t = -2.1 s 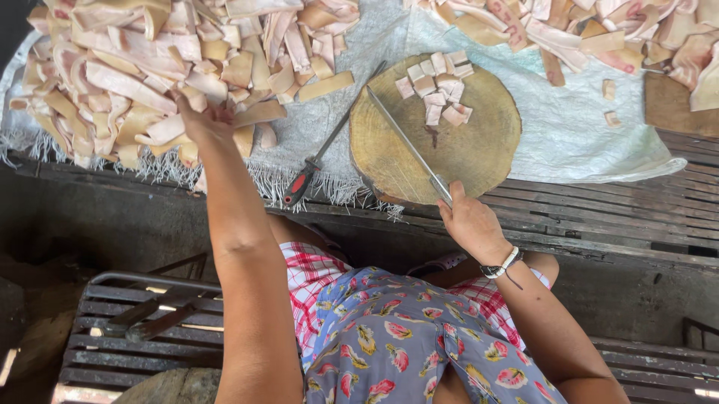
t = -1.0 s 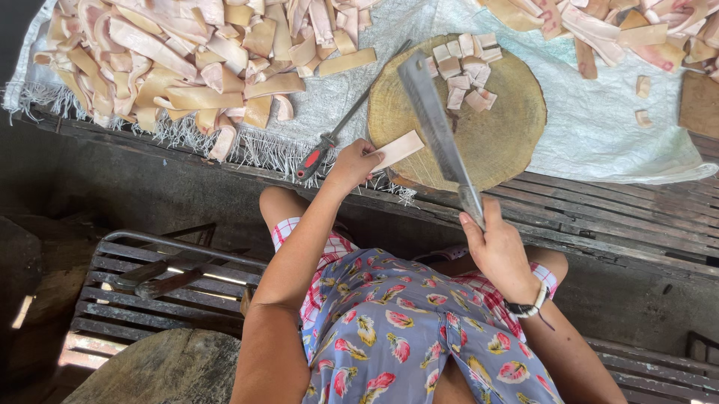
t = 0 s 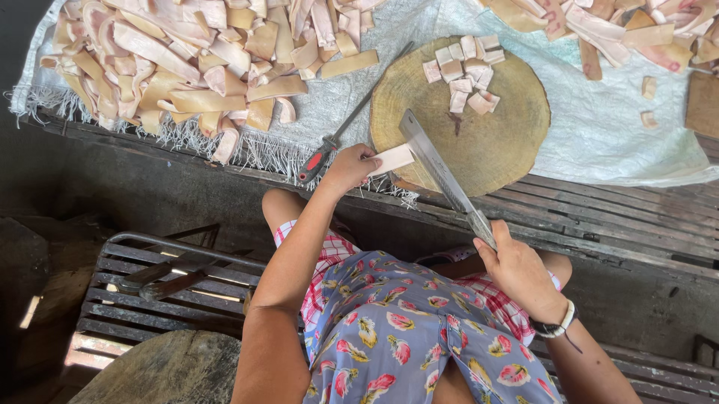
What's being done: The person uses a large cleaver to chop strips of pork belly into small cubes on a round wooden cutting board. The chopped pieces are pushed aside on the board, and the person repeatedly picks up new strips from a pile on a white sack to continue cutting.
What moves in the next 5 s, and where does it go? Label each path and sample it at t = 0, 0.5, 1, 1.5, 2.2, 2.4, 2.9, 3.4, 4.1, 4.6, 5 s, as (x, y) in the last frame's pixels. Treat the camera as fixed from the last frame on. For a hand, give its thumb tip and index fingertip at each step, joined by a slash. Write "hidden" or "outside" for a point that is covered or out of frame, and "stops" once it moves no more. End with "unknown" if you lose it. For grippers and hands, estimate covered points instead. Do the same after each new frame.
large steel cleaver: (440, 174) (428, 166) (453, 126) (439, 148) (431, 135) (420, 175) (427, 134) (420, 164) (422, 138) (441, 129) (451, 131)
curled pink pork strip: (286, 110) (286, 110) (286, 110) (286, 110) (286, 110) (286, 110) (286, 110) (286, 110) (319, 102) (346, 95) (401, 142)
heap of chopped pork cubes: (467, 73) (467, 73) (467, 73) (467, 73) (467, 73) (467, 73) (467, 73) (467, 73) (453, 76) stops
left hand: (379, 162)/(375, 160) (380, 167)/(376, 166) (385, 148)/(378, 142) (382, 158)/(376, 148) (386, 153)/(376, 149) (378, 157)/(370, 149) (387, 154)/(374, 151) (388, 157)/(385, 149) (296, 108)/(279, 104) (345, 100)/(345, 90) (372, 160)/(381, 149)
right hand: (477, 243)/(493, 232) (458, 233)/(476, 225) (473, 223)/(489, 211) (469, 234)/(486, 222) (459, 231)/(477, 221) (452, 237)/(469, 229) (457, 228)/(474, 215) (457, 228)/(472, 216) (450, 198)/(464, 187) (465, 195)/(480, 187) (474, 210)/(489, 197)

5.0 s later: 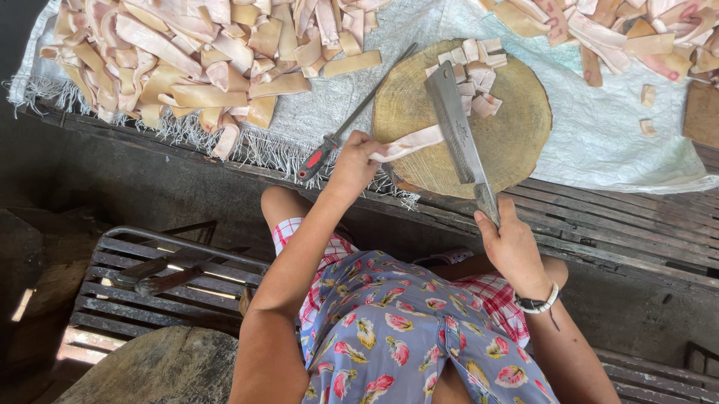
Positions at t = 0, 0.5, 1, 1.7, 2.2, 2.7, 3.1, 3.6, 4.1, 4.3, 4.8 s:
large steel cleaver: (458, 135) (448, 177) (445, 165) (440, 154) (431, 169) (474, 111) (444, 155) (426, 174) (445, 111) (420, 164) (452, 141)
curled pink pork strip: (407, 144) (395, 152) (397, 154) (388, 153) (397, 156) (404, 150) (400, 151) (400, 153) (397, 146) (398, 149) (392, 131)
left hand: (376, 161)/(386, 150) (365, 173)/(375, 163) (368, 172)/(376, 163) (371, 170)/(381, 161) (382, 164)/(387, 155) (393, 165)/(398, 146) (394, 164)/(391, 152) (388, 162)/(377, 148) (393, 159)/(378, 146) (378, 156)/(362, 145) (386, 131)/(389, 123)
right hand: (479, 215)/(494, 203) (469, 240)/(488, 233) (465, 240)/(485, 234) (465, 232)/(483, 225) (459, 233)/(476, 227) (482, 223)/(501, 215) (464, 227)/(477, 224) (452, 237)/(469, 229) (467, 223)/(486, 209) (447, 229)/(467, 221) (472, 219)/(484, 208)

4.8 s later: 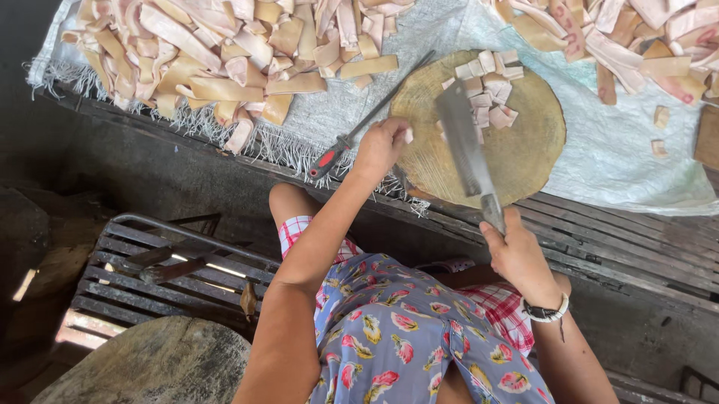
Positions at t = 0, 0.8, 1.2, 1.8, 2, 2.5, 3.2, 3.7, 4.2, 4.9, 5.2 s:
large steel cleaver: (467, 148) (461, 109) (456, 131) (482, 124) (456, 171) (440, 168) (447, 152) (438, 159) (434, 163) (446, 143) (442, 158)
tan-skinned pork strip: (295, 84) (309, 84) (367, 119) (406, 151) (404, 156) (399, 159) (399, 158) (404, 149) (402, 152) (414, 142) (407, 144)
heap of chopped pork cubes: (489, 92) (484, 68) (489, 92) stops
left hand: (401, 134)/(404, 127) (296, 87)/(294, 80) (358, 129)/(354, 129) (396, 155)/(387, 152) (395, 155)/(388, 151) (397, 154)/(387, 149) (397, 154)/(384, 147) (397, 158)/(388, 148) (400, 156)/(390, 145) (412, 157)/(402, 131) (401, 161)/(394, 139)
right hand: (482, 225)/(494, 216) (486, 177)/(500, 170) (473, 204)/(485, 199) (480, 228)/(501, 221) (475, 233)/(494, 225) (466, 234)/(482, 222) (468, 226)/(483, 217) (460, 230)/(480, 220) (457, 233)/(475, 223) (473, 225)/(490, 209) (467, 235)/(482, 224)

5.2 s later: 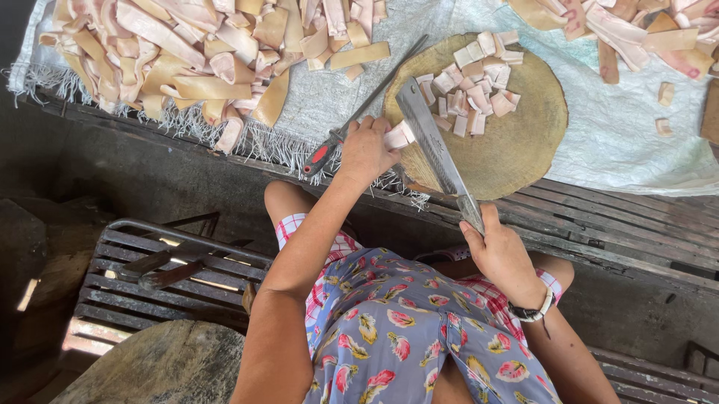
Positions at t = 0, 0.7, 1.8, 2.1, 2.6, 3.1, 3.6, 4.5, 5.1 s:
large steel cleaver: (436, 148) (432, 157) (436, 169) (424, 147) (433, 135) (428, 146) (439, 174) (454, 166) (441, 122)
tan-skinned pork strip: (399, 136) (393, 141) (400, 140) (399, 139) (402, 134) (408, 131) (403, 138) (417, 133) hidden
left hand: (394, 153)/(386, 131) (393, 156)/(386, 132) (402, 149)/(392, 127) (401, 155)/(393, 130) (403, 149)/(389, 125) (386, 139)/(374, 117) (403, 150)/(395, 129) (412, 146)/(410, 126) (408, 129)/(399, 108)
right hand: (464, 226)/(479, 214) (466, 231)/(481, 220) (466, 240)/(485, 229) (447, 214)/(465, 202) (458, 212)/(474, 196) (454, 220)/(473, 211) (470, 246)/(490, 238) (477, 240)/(487, 233) (478, 188)/(492, 173)

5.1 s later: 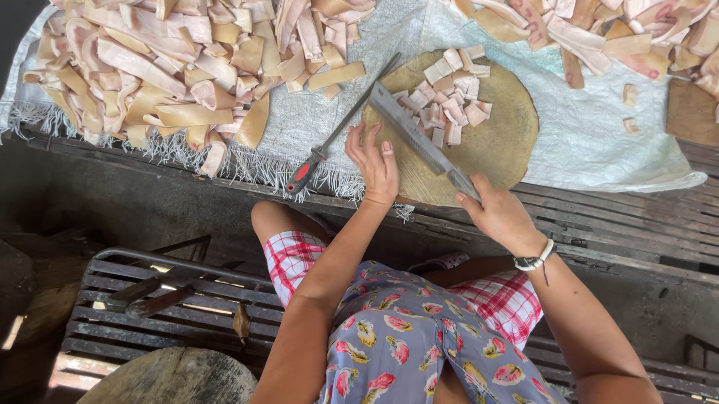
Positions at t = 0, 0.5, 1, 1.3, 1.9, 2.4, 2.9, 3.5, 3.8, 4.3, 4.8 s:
large steel cleaver: (418, 137) (430, 114) (501, 43) (382, 49) outside (366, 42) (422, 127) (425, 142) (445, 143) (448, 117) (442, 140)
heap of chopped pork cubes: (449, 98) (460, 84) (509, 103) (514, 89) stops
bunch of pork strips: hidden hidden (257, 41) (241, 29) (252, 23) (268, 63) (286, 86) (274, 105) stops
long pink pork strip: hidden hidden hidden hidden hidden hidden hidden (338, 79) (397, 140) (386, 155) (384, 158)
left hand: (387, 145)/(377, 126) (388, 127)/(379, 106) (340, 100)/(312, 75) (276, 42)/(229, 8) (272, 41)/(251, 7) (316, 102)/(315, 86) (330, 134)/(328, 121) (336, 75)/(340, 65) (358, 123)/(372, 123) (370, 165)/(357, 157) (371, 166)/(361, 156)
right hand: (460, 198)/(472, 183) (470, 172)/(484, 157) (503, 126)/(520, 117) (410, 128)/(421, 113) (344, 57)/(359, 42) (401, 115)/(416, 101) (442, 196)/(450, 195) (439, 209)/(447, 190) (453, 209)/(460, 192) (459, 222)/(481, 194) (464, 231)/(479, 204)

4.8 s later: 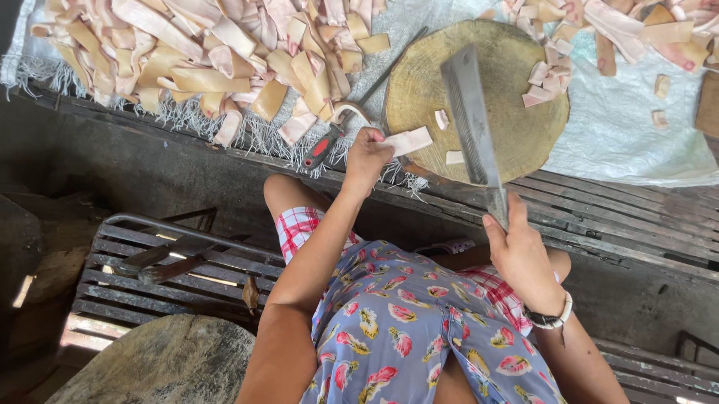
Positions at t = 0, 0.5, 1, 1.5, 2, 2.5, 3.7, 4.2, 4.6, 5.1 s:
large steel cleaver: (474, 127) (457, 143) (444, 149) (442, 162) (437, 163) (440, 135) (430, 158) (464, 110) (426, 148) (483, 126)
left hand: (392, 150)/(383, 139) (398, 153)/(388, 143) (393, 154)/(388, 142) (391, 149)/(384, 135) (401, 155)/(394, 146) (392, 144)/(382, 135) (393, 144)/(384, 138) (390, 135)/(387, 130) (389, 141)/(379, 135) (390, 94)/(387, 85)
right hand: (490, 222)/(507, 196) (479, 224)/(496, 198) (471, 228)/(482, 204) (470, 236)/(487, 210) (461, 233)/(476, 214) (460, 209)/(470, 183) (456, 231)/(469, 216) (480, 213)/(497, 191) (456, 220)/(466, 208) (488, 218)/(500, 203)

